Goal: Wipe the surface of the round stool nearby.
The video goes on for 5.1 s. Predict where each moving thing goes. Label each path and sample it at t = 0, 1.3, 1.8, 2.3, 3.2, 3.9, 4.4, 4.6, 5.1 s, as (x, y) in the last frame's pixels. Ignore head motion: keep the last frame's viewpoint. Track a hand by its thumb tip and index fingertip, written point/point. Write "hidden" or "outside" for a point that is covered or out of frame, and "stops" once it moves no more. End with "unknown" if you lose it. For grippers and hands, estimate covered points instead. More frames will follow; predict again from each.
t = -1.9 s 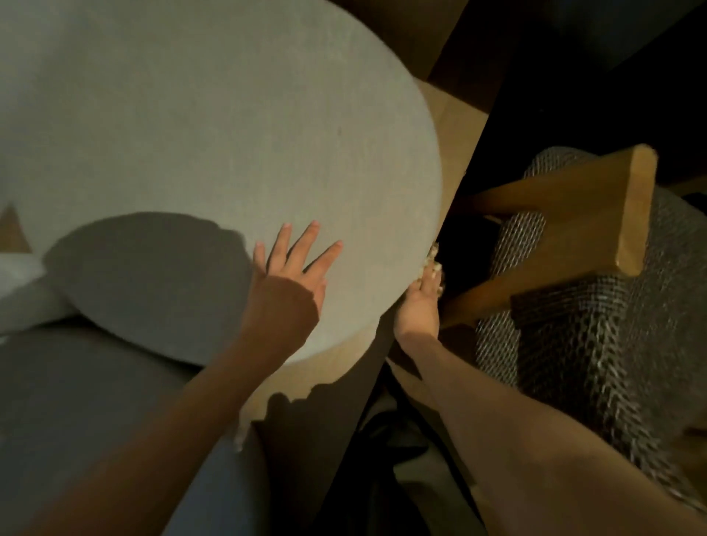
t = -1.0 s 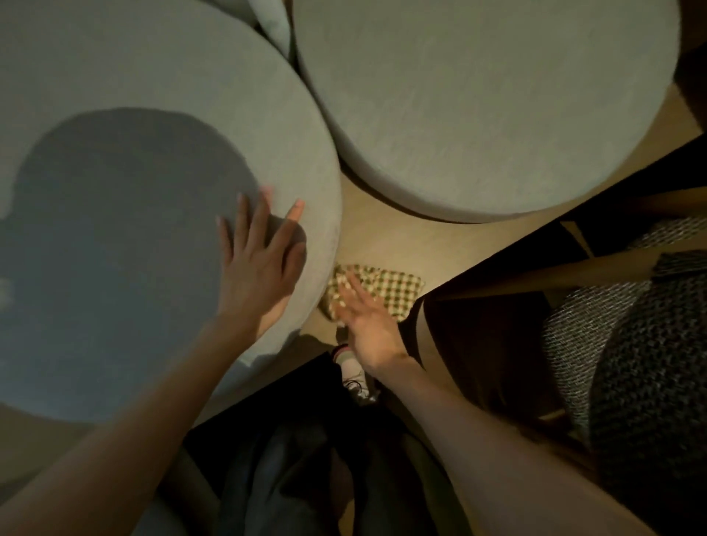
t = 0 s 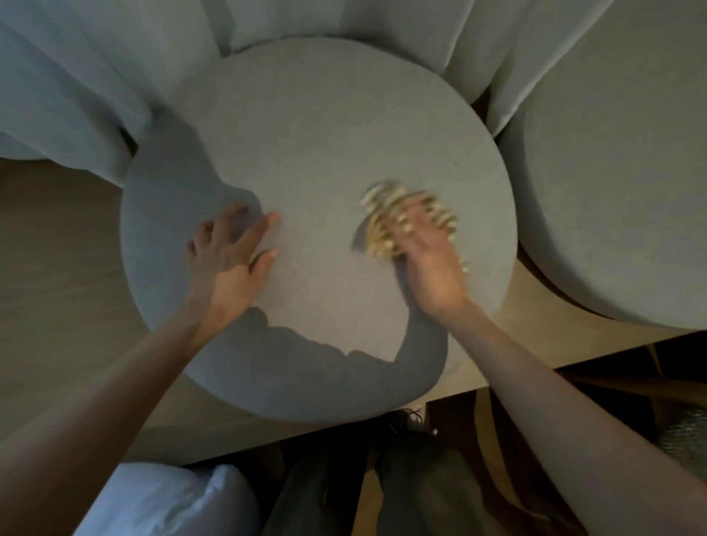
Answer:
yellow-green checkered rag: (407, 221) (385, 84) (320, 250) (321, 327) (306, 290) (173, 171) (210, 308) (264, 360) (497, 380)
left hand: (271, 249)/(267, 216) (229, 210)/(192, 173) (195, 271)/(180, 238) (246, 306)/(241, 274) (217, 351)/(177, 319) (202, 339)/(169, 313) (121, 358)/(140, 342) (184, 363)/(174, 339) (375, 388)/(370, 337)
right hand: (401, 246)/(389, 218) (375, 128)/(365, 90) (318, 276)/(300, 263) (327, 367)/(297, 348) (329, 327)/(294, 291) (161, 208)/(150, 204) (224, 353)/(214, 356) (277, 408)/(263, 407) (506, 405)/(483, 399)

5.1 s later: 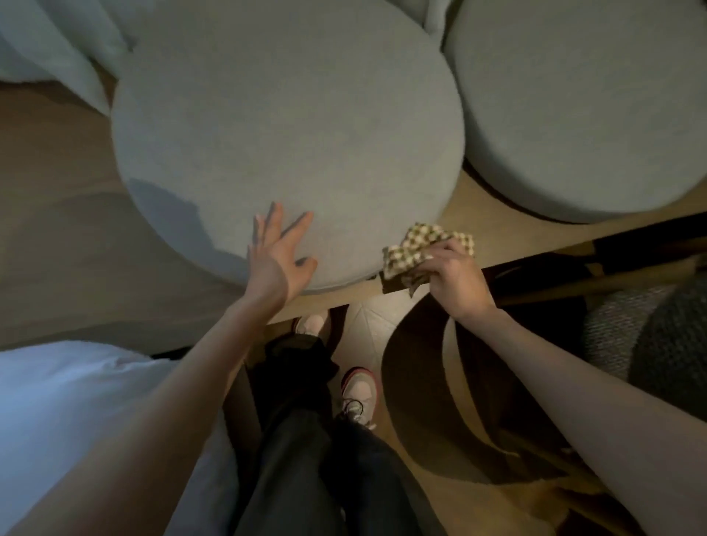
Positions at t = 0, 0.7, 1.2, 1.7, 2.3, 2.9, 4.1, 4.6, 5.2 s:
yellow-green checkered rag: (425, 252) (444, 257) (348, 300) (212, 301) (166, 292) (105, 195) (225, 13) outside outside
white sheer curtain: (61, 44) (61, 44) (61, 44) (61, 44) (61, 44) (61, 44) (61, 44) (61, 44) outside
left hand: (312, 254)/(307, 208) (366, 214)/(372, 174) (238, 249)/(241, 215) (118, 313)/(118, 268) (205, 309)/(177, 272) (129, 204)/(125, 171) (212, 32)/outside outside outside
right hand: (435, 273)/(415, 271) (423, 276)/(419, 246) (343, 333)/(329, 292) (221, 326)/(195, 298) (216, 230)/(201, 205) (164, 120)/(150, 90) (231, 14)/outside (509, 7)/outside outside

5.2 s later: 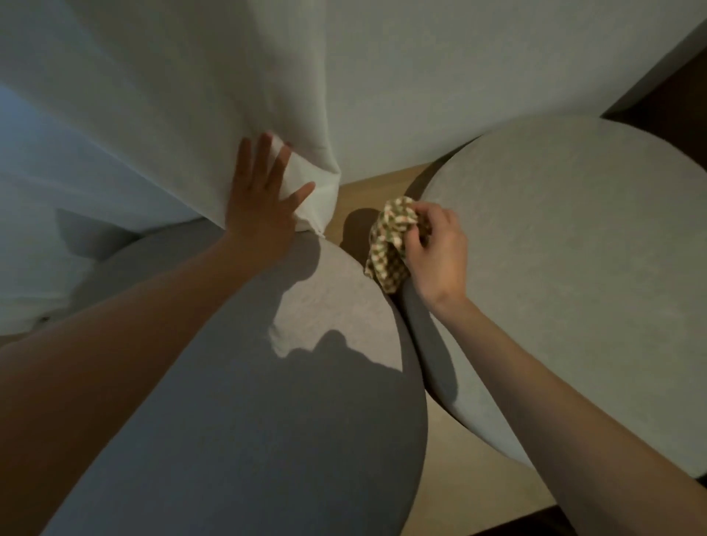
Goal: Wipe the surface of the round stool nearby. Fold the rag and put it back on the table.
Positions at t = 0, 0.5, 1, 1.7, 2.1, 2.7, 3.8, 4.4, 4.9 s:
yellow-green checkered rag: (393, 241) (349, 208) (387, 199) (413, 253) (431, 328) (432, 459) hidden hidden hidden
white sheer curtain: (199, 111) (211, 150) (216, 144) (252, 147) stops
left hand: (288, 204)/(298, 156) (299, 215)/(306, 182) (303, 220)/(307, 181) (385, 296)/(381, 246) (393, 362)/(381, 304) outside/(357, 477) unknown
right hand: (414, 226)/(411, 206) (358, 224)/(345, 201) (382, 218)/(381, 213) (428, 280)/(414, 237) (449, 384)/(429, 353) (426, 495)/(430, 453) unknown

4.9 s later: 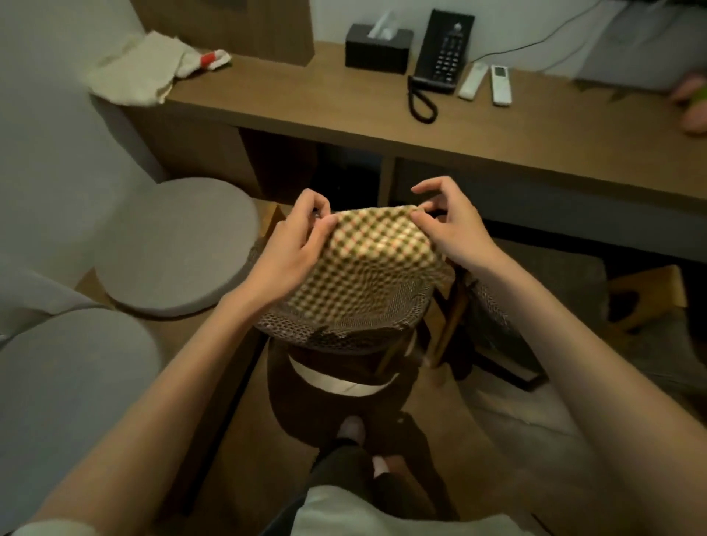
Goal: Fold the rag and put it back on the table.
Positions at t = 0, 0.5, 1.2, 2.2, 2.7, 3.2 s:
yellow-green checkered rag: (365, 265) (425, 210) (540, 198) (518, 139) (510, 135) (508, 141)
left hand: (333, 215)/(330, 222) (433, 159)/(430, 165) (479, 176)/(486, 175) (497, 143)/(500, 132) (500, 129)/(498, 114) (502, 129)/(499, 114)
right hand: (411, 209)/(412, 190) (469, 245)/(449, 265) (574, 176)/(570, 171) (529, 154)/(534, 141) (529, 130)/(534, 115) (524, 133)/(529, 120)

